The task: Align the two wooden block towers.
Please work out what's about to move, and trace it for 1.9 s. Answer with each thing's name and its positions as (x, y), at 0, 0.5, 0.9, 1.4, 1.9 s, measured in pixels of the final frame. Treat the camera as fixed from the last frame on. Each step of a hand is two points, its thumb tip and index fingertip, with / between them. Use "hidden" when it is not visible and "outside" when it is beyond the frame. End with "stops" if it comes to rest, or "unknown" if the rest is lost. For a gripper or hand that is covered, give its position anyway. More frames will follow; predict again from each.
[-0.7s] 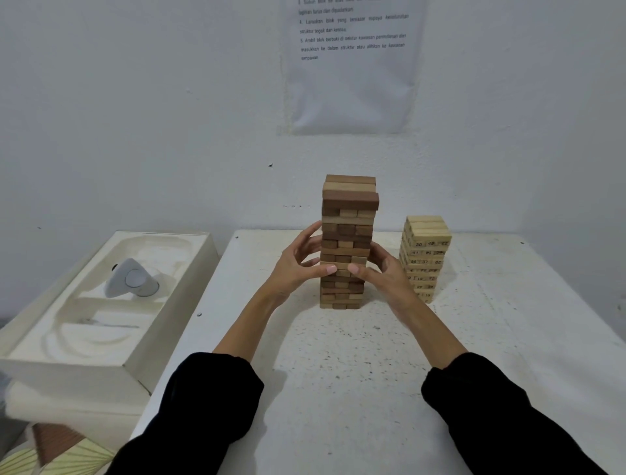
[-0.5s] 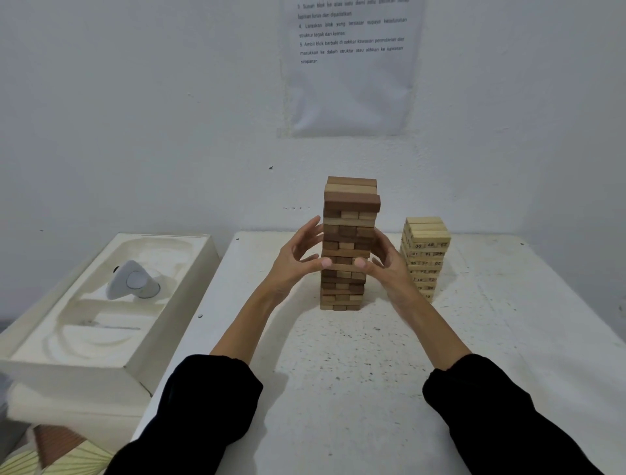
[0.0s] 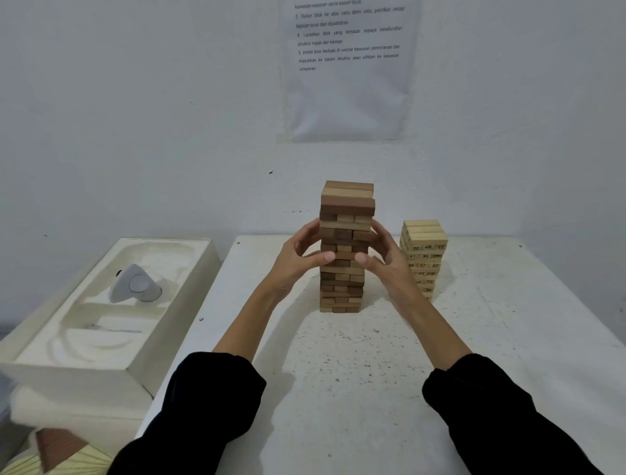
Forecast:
left hand: (340, 252)/(329, 226) (342, 234)/(333, 212) (346, 231)/(331, 190) (343, 209)/(328, 179) (342, 210)/(332, 178)
right hand: (350, 249)/(362, 217) (351, 229)/(360, 204) (341, 239)/(358, 191) (361, 210)/(363, 179) (352, 209)/(359, 180)

